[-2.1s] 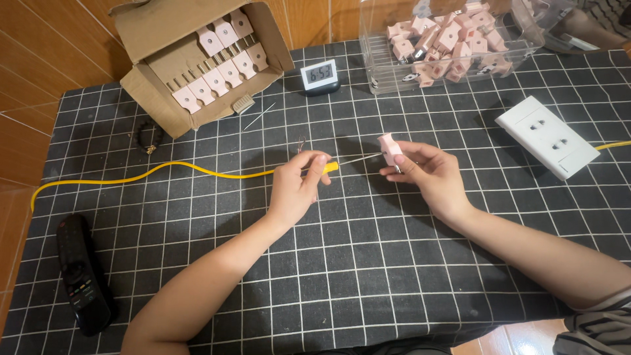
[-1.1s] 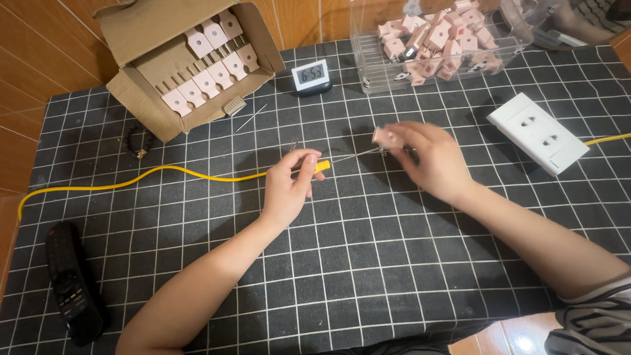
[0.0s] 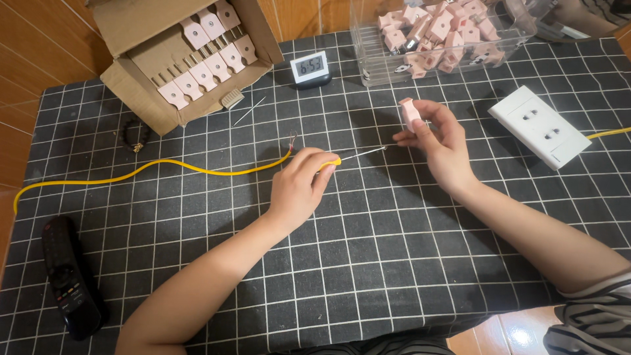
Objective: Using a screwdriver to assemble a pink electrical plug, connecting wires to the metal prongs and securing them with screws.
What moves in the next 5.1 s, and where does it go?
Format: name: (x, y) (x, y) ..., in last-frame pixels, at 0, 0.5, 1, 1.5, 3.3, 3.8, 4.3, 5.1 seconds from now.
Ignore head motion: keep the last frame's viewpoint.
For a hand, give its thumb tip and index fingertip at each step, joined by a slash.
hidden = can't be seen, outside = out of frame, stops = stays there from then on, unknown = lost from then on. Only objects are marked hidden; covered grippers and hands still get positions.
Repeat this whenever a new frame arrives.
yellow and blue screwdriver: (336, 162) (329, 160) (353, 218) (336, 207) hidden hidden hidden (281, 198)
pink plug casing half: (412, 114) (399, 128) (365, 186) (365, 178) (415, 106) (416, 107) (408, 112) (412, 118)
pink plug casing half: (406, 116) (394, 130) (357, 188) (341, 173) (417, 125) (418, 126) (416, 125) hidden
metal plug prong: hidden hidden (374, 204) hidden (357, 186) stops
left hand: (332, 166)/(336, 158) (332, 167)/(330, 150) (356, 202)/(352, 167) (345, 193)/(333, 153) unknown
right hand: (418, 120)/(412, 103) (410, 131)/(397, 115) (373, 186)/(355, 173) (371, 188)/(362, 161) (418, 112)/(422, 106) (418, 112)/(424, 107) (419, 115)/(415, 91) (420, 142)/(416, 137)

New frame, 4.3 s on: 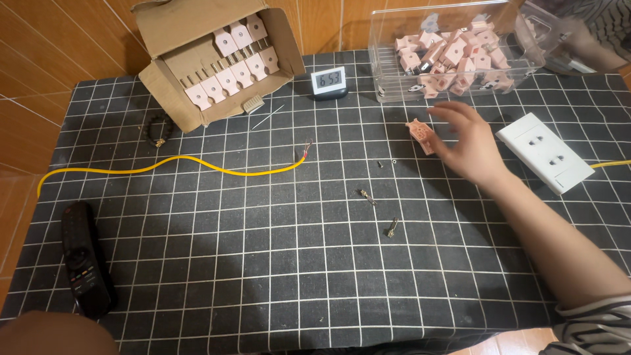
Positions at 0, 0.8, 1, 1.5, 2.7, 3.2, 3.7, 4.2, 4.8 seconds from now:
yellow and blue screwdriver: hidden (293, 203) (298, 197) (314, 171) (339, 177) (347, 182) (343, 181) stops
pink plug casing half: (420, 132) (423, 138) (425, 143) (427, 139) (430, 142) stops
metal plug prong: (366, 196) (366, 196) (366, 196) (366, 196) (398, 169) stops
right hand: (430, 135)/(429, 113) (430, 161)/(426, 156) (429, 161)/(432, 154) (418, 170)/(411, 159) (396, 173)/(394, 172) (405, 165)/(398, 163) (402, 169)/(399, 165) stops

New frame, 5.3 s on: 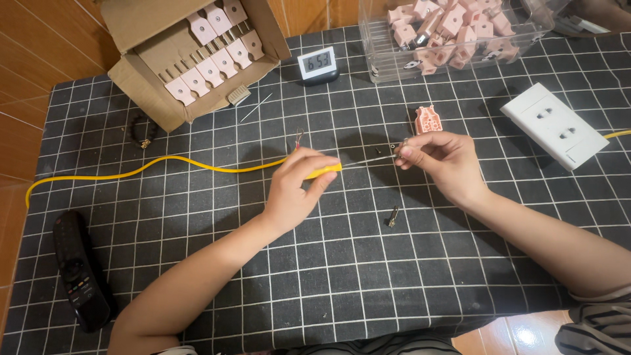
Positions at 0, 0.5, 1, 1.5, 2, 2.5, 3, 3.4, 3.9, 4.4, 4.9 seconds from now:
metal plug prong: (398, 149) (396, 152) (397, 151) (381, 177) stops
metal plug prong: (393, 216) (393, 216) (393, 216) (393, 216) (390, 218) (399, 162) (399, 158) stops
left hand: (332, 171)/(339, 158) (327, 167)/(334, 169) (322, 166)/(331, 166) (316, 159)/(326, 160) (316, 161)/(326, 163) (317, 163)/(326, 159) (332, 177)/(337, 165) (331, 176)/(338, 165) (330, 171)/(336, 155) (324, 167)/(331, 163) (330, 172)/(336, 161)
right hand: (400, 150)/(399, 146) (398, 150)/(396, 146) (398, 152)/(395, 148) (386, 178)/(382, 171) (396, 221)/(389, 219) (402, 162)/(397, 157) (406, 157)/(397, 151) (401, 158)/(395, 150) stops

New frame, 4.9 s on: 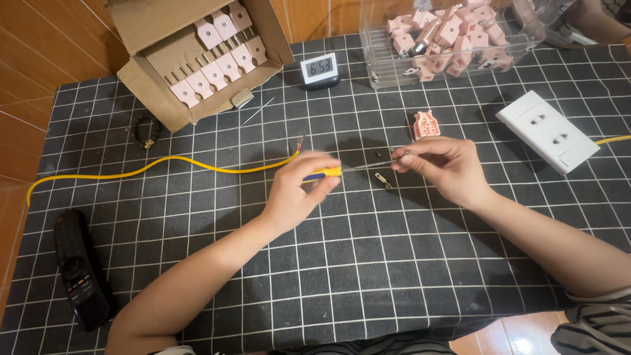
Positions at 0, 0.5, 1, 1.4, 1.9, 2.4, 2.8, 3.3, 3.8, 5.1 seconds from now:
yellow and blue screwdriver: (336, 171) (338, 170) (336, 170) (336, 169) (334, 174) (346, 186) (359, 218) stops
metal plug prong: (400, 158) (401, 155) (403, 153) (403, 150) (401, 162) (403, 145) (404, 145) (400, 149) (398, 156) (385, 184)
yellow electrical cable: (174, 157) (174, 157) (174, 157) (174, 157) (174, 157) (174, 157) (174, 157) (174, 158) (205, 176) (217, 186)
left hand: (332, 174)/(338, 163) (334, 178)/(340, 162) (328, 176)/(339, 175) (328, 175)/(339, 176) (327, 175)/(335, 166) (340, 186)/(345, 176) (359, 219)/(361, 209) (294, 162)/(285, 152) (332, 178)/(333, 173) (349, 198)/(358, 193)
right hand: (400, 159)/(395, 154) (399, 160)/(394, 153) (402, 156)/(396, 151) (403, 155)/(397, 149) (397, 166)/(393, 161) (403, 149)/(398, 144) (403, 147)/(399, 141) (401, 150)/(396, 142) (398, 159)/(391, 152) (388, 185)/(378, 180)

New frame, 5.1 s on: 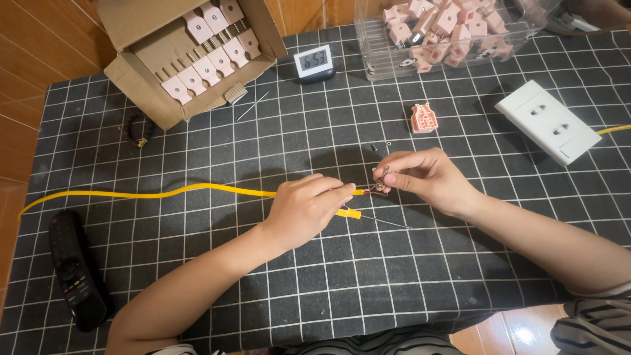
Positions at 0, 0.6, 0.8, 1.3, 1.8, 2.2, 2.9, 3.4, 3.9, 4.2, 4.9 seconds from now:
yellow and blue screwdriver: (356, 214) (356, 214) (356, 214) (357, 210) (331, 167) (329, 171) (332, 168) (336, 177) (330, 169) (335, 186) (333, 194)
metal plug prong: (380, 175) (380, 175) (380, 175) (380, 175) (380, 175) (380, 175) (380, 175) (380, 175) (380, 175) (380, 175) (387, 161)
metal plug prong: (383, 178) (381, 178) (382, 171) (403, 134) (397, 144) (393, 152) (391, 154) (391, 155) (391, 152) (394, 144) (386, 145)
yellow electrical cable: (207, 185) (210, 185) (216, 186) (234, 177) (230, 179) (228, 180) (226, 181) (227, 183) (225, 184) (227, 184) (227, 190)
left hand: (346, 194)/(355, 189) (346, 198)/(355, 192) (350, 200)/(358, 193) (354, 212)/(348, 200) (330, 172)/(335, 162) (326, 168)/(330, 166) (327, 175)/(334, 170) (337, 185)/(342, 172) (329, 176)/(338, 164) (342, 192)/(336, 181) (341, 196)/(340, 190)
right hand: (385, 180)/(374, 174) (382, 178)/(373, 173) (380, 173)/(372, 169) (402, 133)/(396, 126) (394, 146)/(389, 139) (391, 151)/(387, 144) (389, 154)/(385, 147) (389, 155)/(385, 149) (389, 154)/(384, 149) (394, 146)/(388, 138) (384, 179)/(384, 174)

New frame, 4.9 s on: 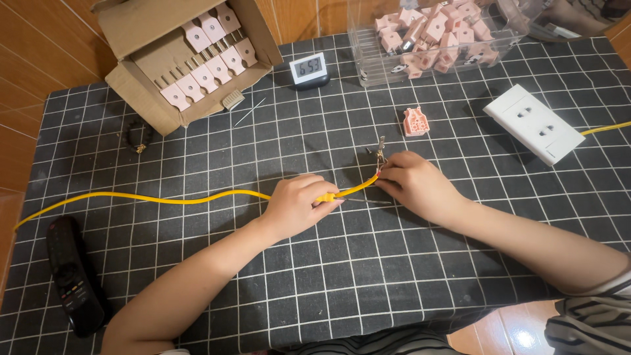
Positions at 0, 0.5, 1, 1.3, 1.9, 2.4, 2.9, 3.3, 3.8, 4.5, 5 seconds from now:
yellow and blue screwdriver: (329, 198) (330, 200) (331, 204) (332, 205) (330, 202) (326, 194) (331, 180) (326, 178) (324, 180) stops
metal plug prong: (381, 164) (386, 154) (387, 151) (389, 152) (387, 153) (388, 153) (388, 152) (386, 155) (384, 158) (383, 162) (381, 167)
left hand: (338, 200)/(337, 193) (336, 201)/(337, 194) (336, 200)/(338, 195) (335, 201)/(338, 196) (335, 201)/(338, 196) (333, 196)/(334, 191) (327, 188)/(332, 166) (323, 178)/(326, 173) (321, 178)/(322, 176) (329, 189)/(329, 177) (327, 193)/(335, 187)
right hand: (379, 183)/(380, 178) (389, 149)/(388, 149) (394, 145)/(392, 145) (392, 149)/(391, 148) (393, 150)/(387, 147) (394, 149)/(388, 147) (392, 153)/(386, 152) (389, 159)/(384, 157) (387, 163)/(384, 161) (386, 164)/(384, 162) (382, 170)/(381, 168)

